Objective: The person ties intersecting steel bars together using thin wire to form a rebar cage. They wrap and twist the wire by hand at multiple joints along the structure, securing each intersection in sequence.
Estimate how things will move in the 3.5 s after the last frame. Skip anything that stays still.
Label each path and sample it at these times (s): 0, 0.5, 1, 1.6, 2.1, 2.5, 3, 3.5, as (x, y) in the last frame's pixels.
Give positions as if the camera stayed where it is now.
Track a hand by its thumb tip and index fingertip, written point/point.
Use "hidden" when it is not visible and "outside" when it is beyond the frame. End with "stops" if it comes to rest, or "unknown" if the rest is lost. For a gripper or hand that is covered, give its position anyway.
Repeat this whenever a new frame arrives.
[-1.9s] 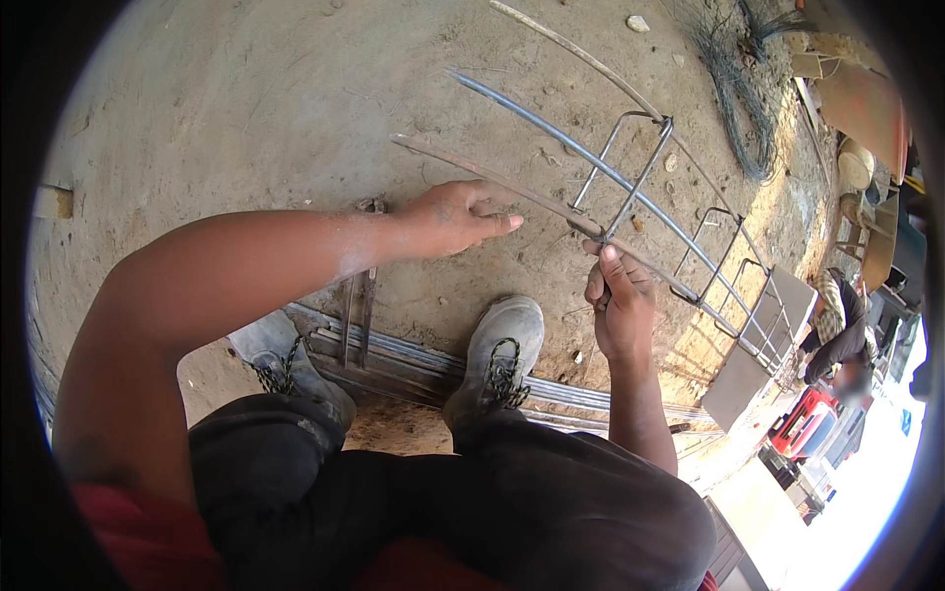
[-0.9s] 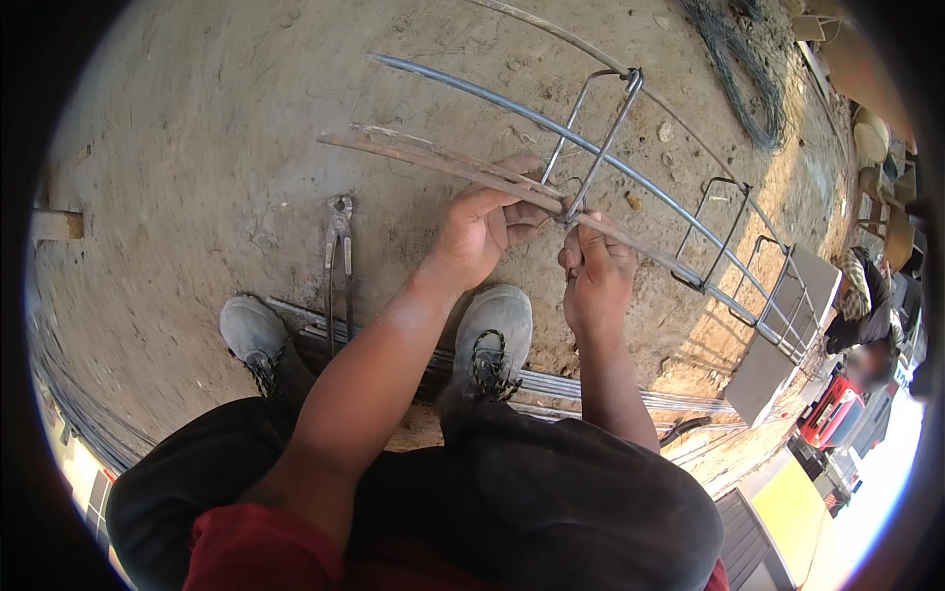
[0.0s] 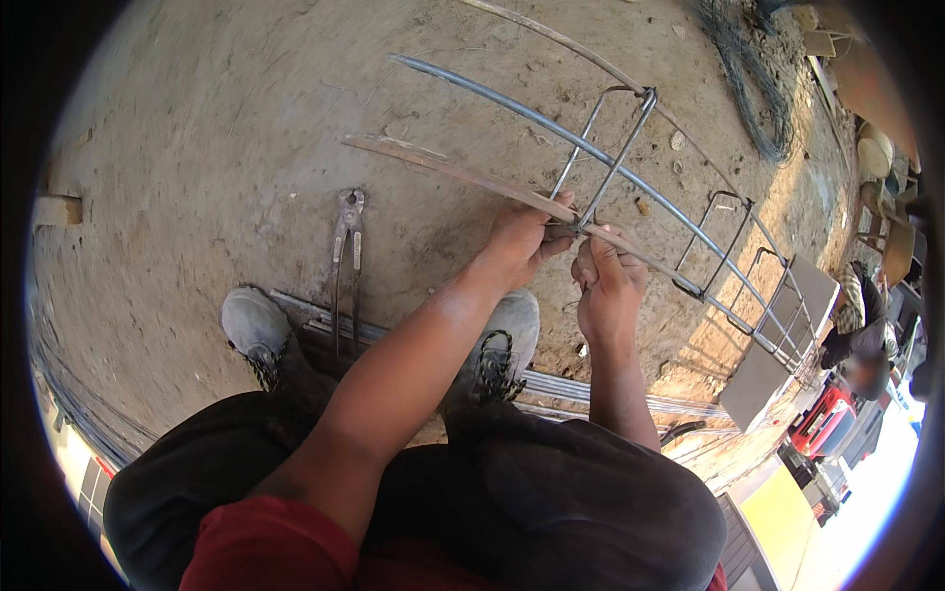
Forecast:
thin piece of tie wire: (585, 254) (585, 239) (585, 236) (601, 230) (581, 255) (569, 265) (568, 253) (543, 258)
left hand: (565, 190)/(564, 199) (568, 187)/(567, 192) (529, 192)/(543, 203) (526, 190)/(552, 198) (529, 195)/(544, 200) (532, 192)/(543, 199) (526, 194)/(544, 198) (525, 195)/(551, 198)
right hand: (600, 229)/(583, 229) (597, 248)/(579, 241) (595, 243)/(575, 237) (608, 250)/(583, 234) (579, 268)/(566, 243) (559, 280)/(557, 254) (587, 254)/(557, 247) (541, 276)/(532, 250)

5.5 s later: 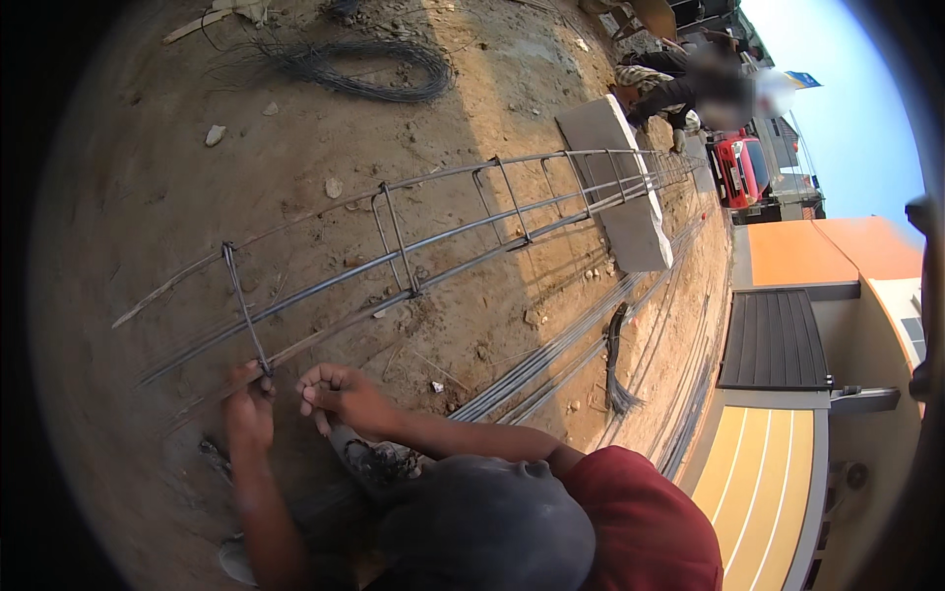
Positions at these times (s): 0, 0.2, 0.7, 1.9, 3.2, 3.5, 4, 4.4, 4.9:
steel rebar cage: (376, 263) (378, 257) (331, 268) (336, 274) (332, 258) (334, 262) (336, 274) (329, 264) (331, 262)
thin piece of tie wire: (307, 387) (310, 382) (338, 347) (315, 356) (315, 383) (315, 359) (307, 369) stops
left hand: (248, 367)/(251, 365) (247, 367)/(246, 367) (262, 363)/(268, 364) (261, 363)/(277, 354) (262, 360)/(282, 352) (259, 358)/(278, 342) (264, 362)/(280, 351) (262, 361)/(270, 362) (263, 360)/(275, 351)
right hand: (305, 393)/(299, 391) (320, 394)/(309, 391) (348, 362)/(340, 359) (320, 352)/(308, 368) (338, 403)/(337, 393) (320, 368)/(323, 358) (310, 364)/(311, 364) (311, 366)/(310, 373) (305, 368)/(306, 376)

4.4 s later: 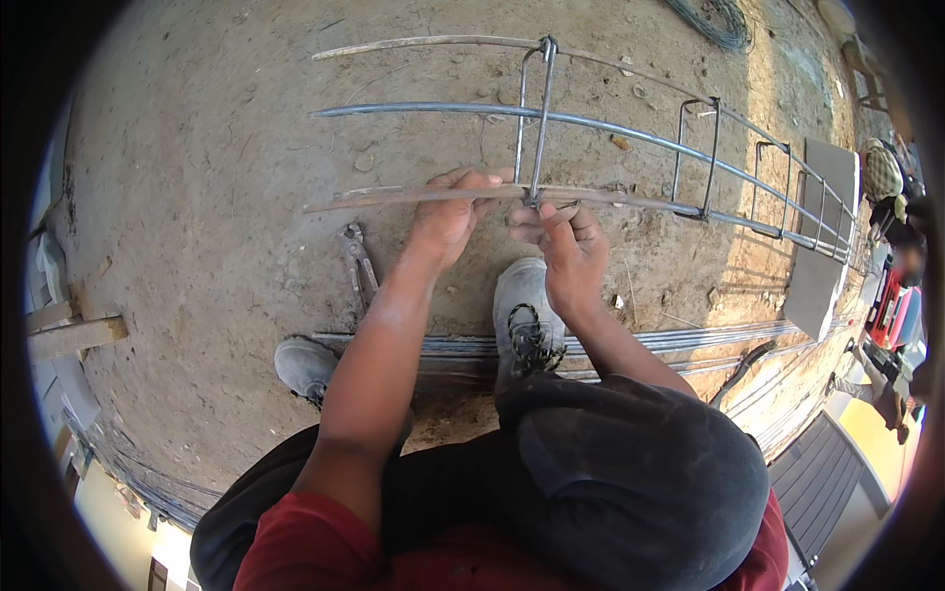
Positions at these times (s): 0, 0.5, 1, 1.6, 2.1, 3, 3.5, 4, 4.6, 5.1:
steel rebar cage: (611, 129) (609, 128) (603, 129) (663, 165) (663, 165) (635, 134) (646, 126) (643, 135) (618, 143) (620, 160)
thin piece of tie wire: (534, 210) (532, 210) (524, 215) (523, 231) (527, 230) (645, 233) (562, 10) (545, 28) (578, 46) (606, 76)
left hand: (488, 176)/(495, 182) (489, 176)/(501, 176) (474, 172)/(489, 180) (197, 199)/(166, 208) outside (448, 63)/(476, 15) (461, 46)/(461, 12) (458, 142)/(437, 113) (524, 69)/(503, 81) (515, 76)/(521, 91)
right hand: (547, 209)/(537, 216) (539, 207)/(529, 217) (530, 216)/(526, 220) (508, 224)/(499, 223) (527, 216)/(512, 218) (652, 245)/(643, 247) (573, 46)/(571, 42) (560, 66)/(559, 63) (584, 79)/(601, 68) (601, 111)/(617, 93)

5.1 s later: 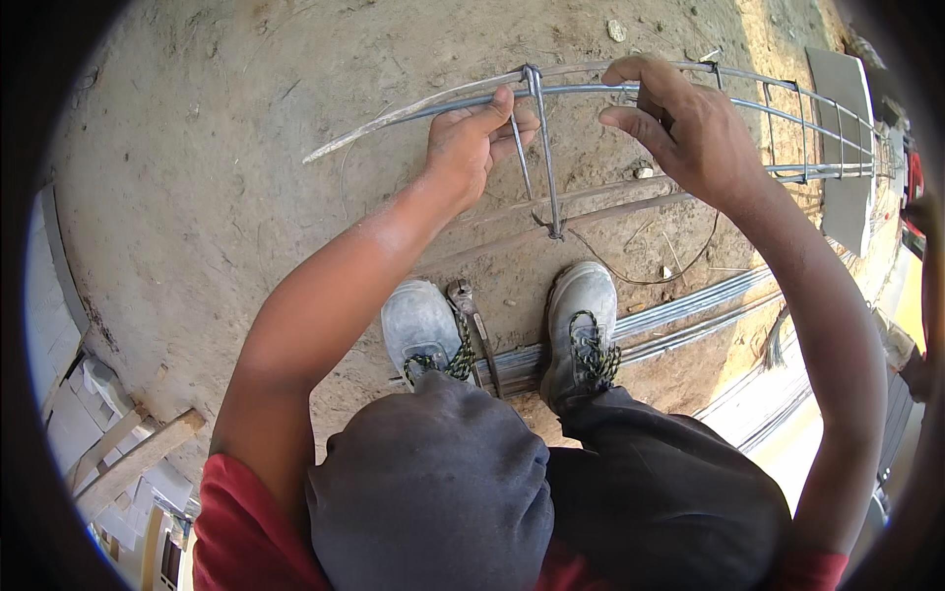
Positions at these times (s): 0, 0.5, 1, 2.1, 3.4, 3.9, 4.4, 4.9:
steel rebar cage: (635, 133) (656, 130) (641, 132) (660, 162) (652, 171) (645, 167) (644, 170) (655, 166)
thin piece of tie wire: (605, 74) (595, 109) (571, 89) (615, 137) (539, 89) (536, 86) (510, 69) (519, 64)
left hand: (504, 89)/(515, 95) (504, 86)/(504, 85) (503, 86)/(505, 85) (522, 98)/(523, 115) (519, 108)/(518, 124) (517, 97)/(514, 107) (512, 103)/(505, 111) (501, 94)/(523, 107)
right hand: (611, 119)/(621, 89) (607, 119)/(603, 113) (584, 95)/(578, 100) (641, 149)/(646, 161) (551, 57)/(554, 64) (553, 43)/(554, 53) (533, 41)/(531, 38) (533, 43)/(532, 42)

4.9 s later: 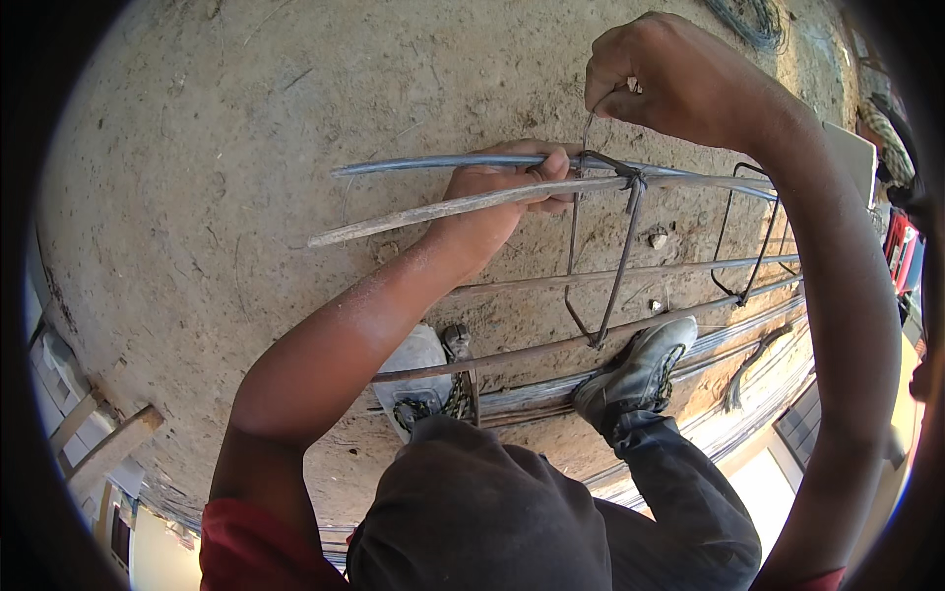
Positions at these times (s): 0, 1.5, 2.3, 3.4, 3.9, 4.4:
thin piece of tie wire: (589, 121) (600, 126) (599, 153) (664, 129) (657, 155) (654, 167)
left hand: (561, 151)/(568, 160) (593, 158)/(580, 149) (592, 172)/(577, 159) (584, 154)/(584, 136) (580, 177)/(576, 147) (591, 173)/(581, 152)
right hand: (612, 102)/(610, 100) (626, 114)/(611, 106) (639, 162)/(613, 164) (608, 239)/(624, 158) (586, 216)/(609, 201) (590, 218)/(597, 209)

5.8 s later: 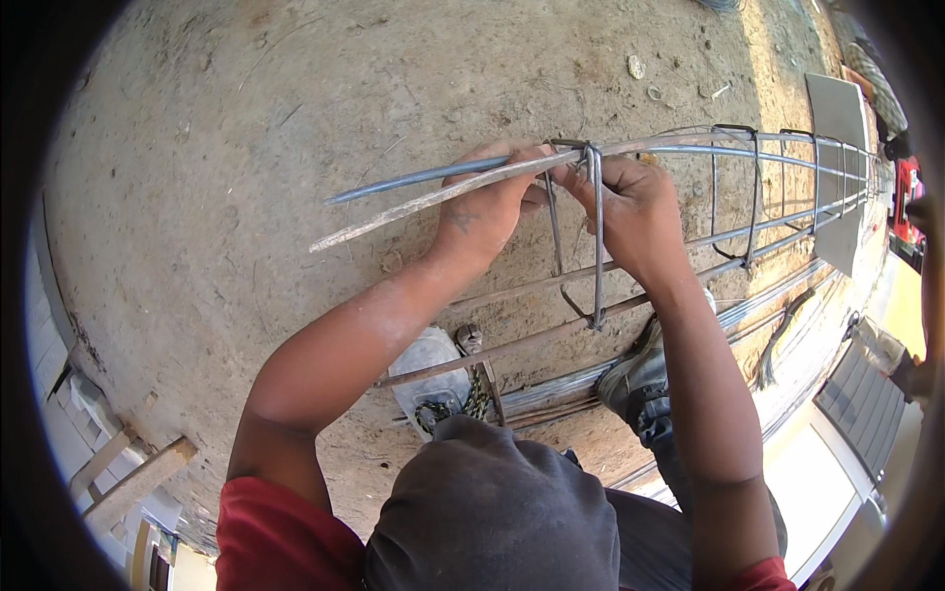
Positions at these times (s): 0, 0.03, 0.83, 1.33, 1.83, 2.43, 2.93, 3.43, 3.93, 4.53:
thin piece of tie wire: (620, 142) (621, 142) (627, 126) (617, 132) (603, 136) (549, 94) (575, 189) (636, 251) (722, 301) (640, 454)
left hand: (551, 156)/(545, 157) (550, 160)/(545, 164) (515, 143)/(527, 113) (538, 157)/(552, 128) (544, 159)/(539, 130) (528, 105)/(511, 113) (510, 163)/(474, 175) (440, 257)/(376, 282) (627, 437)/(643, 370) (618, 437)/(581, 413)
right hand: (562, 175)/(574, 190) (563, 172)/(574, 188) (563, 194)/(569, 196) (585, 187)/(578, 222) (597, 152)/(571, 198) (584, 143)/(562, 193) (565, 204)/(583, 210) (664, 240)/(679, 241) (708, 413)/(728, 409) (664, 471)/(662, 482)

